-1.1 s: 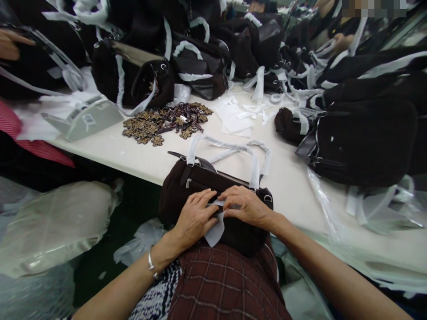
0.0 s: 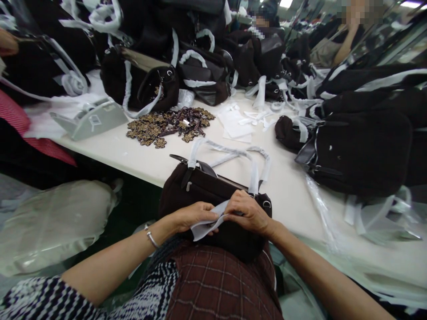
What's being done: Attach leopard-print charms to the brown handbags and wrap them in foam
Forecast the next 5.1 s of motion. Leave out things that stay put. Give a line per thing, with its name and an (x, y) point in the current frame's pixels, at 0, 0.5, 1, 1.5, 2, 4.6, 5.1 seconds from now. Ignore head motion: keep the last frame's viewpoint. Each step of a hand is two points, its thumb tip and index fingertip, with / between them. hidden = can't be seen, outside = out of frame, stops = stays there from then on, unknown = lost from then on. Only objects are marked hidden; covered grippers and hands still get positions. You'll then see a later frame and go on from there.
white foam wrapping sheet: (209, 223) (214, 219) (217, 212) (215, 227) (221, 219) (223, 223) (221, 222)
left hand: (222, 216)/(218, 218) (216, 220)/(224, 212) (217, 222)/(211, 218) (220, 223)/(219, 222) (218, 221)/(219, 220) (221, 226)/(221, 223) (220, 229)/(217, 212)
right hand: (224, 218)/(226, 217) (221, 214)/(218, 203) (220, 214)/(221, 208) (218, 199)/(227, 206) (236, 214)/(228, 212) (370, 233)/(369, 238) (220, 225)/(226, 220)

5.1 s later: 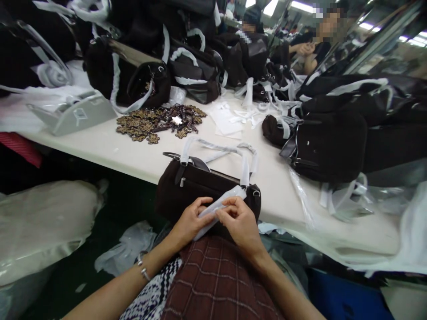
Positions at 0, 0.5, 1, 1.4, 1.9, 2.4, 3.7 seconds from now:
white foam wrapping sheet: (218, 209) (219, 207) (219, 211) (221, 209) (214, 211) (209, 209) (211, 198)
left hand: (217, 215)/(213, 201) (215, 217)/(218, 205) (216, 213)/(211, 200) (215, 214)/(206, 192) (211, 217)/(210, 190) (205, 216)/(209, 207) (173, 174)/(169, 175)
right hand: (217, 211)/(222, 207) (218, 211)/(225, 214) (222, 219)/(224, 222) (228, 218)/(227, 219) (217, 217)/(217, 210) (215, 205)/(211, 199) (261, 194)/(250, 193)

